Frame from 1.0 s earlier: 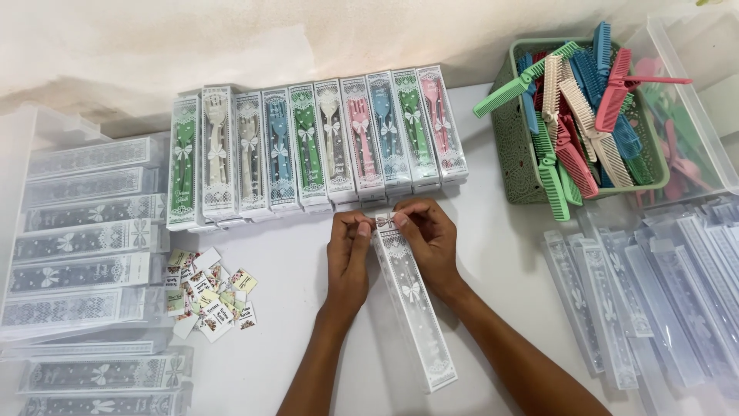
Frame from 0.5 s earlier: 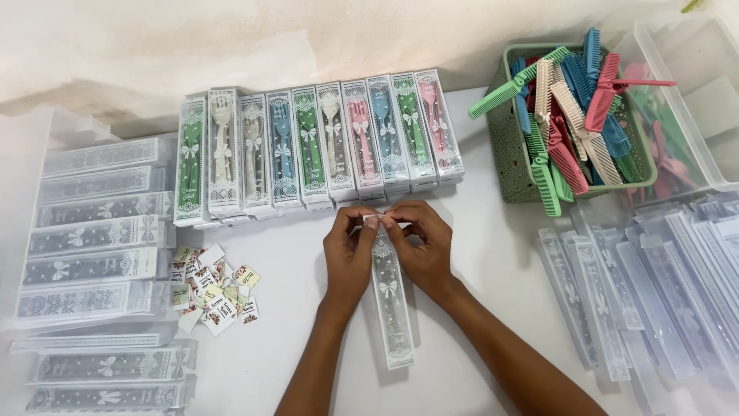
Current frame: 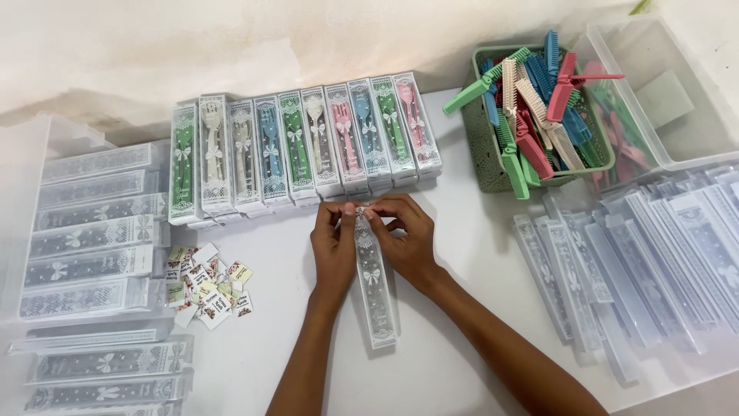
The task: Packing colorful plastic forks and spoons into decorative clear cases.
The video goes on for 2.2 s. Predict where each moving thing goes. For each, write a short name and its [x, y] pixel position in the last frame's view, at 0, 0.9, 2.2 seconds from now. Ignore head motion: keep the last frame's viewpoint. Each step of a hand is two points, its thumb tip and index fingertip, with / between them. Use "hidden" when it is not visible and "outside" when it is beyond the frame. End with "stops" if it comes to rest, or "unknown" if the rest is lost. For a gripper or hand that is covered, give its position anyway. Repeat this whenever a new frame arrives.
right hand: [368, 213]/[372, 205] [642, 114]/[636, 91] [635, 109]/[645, 104]

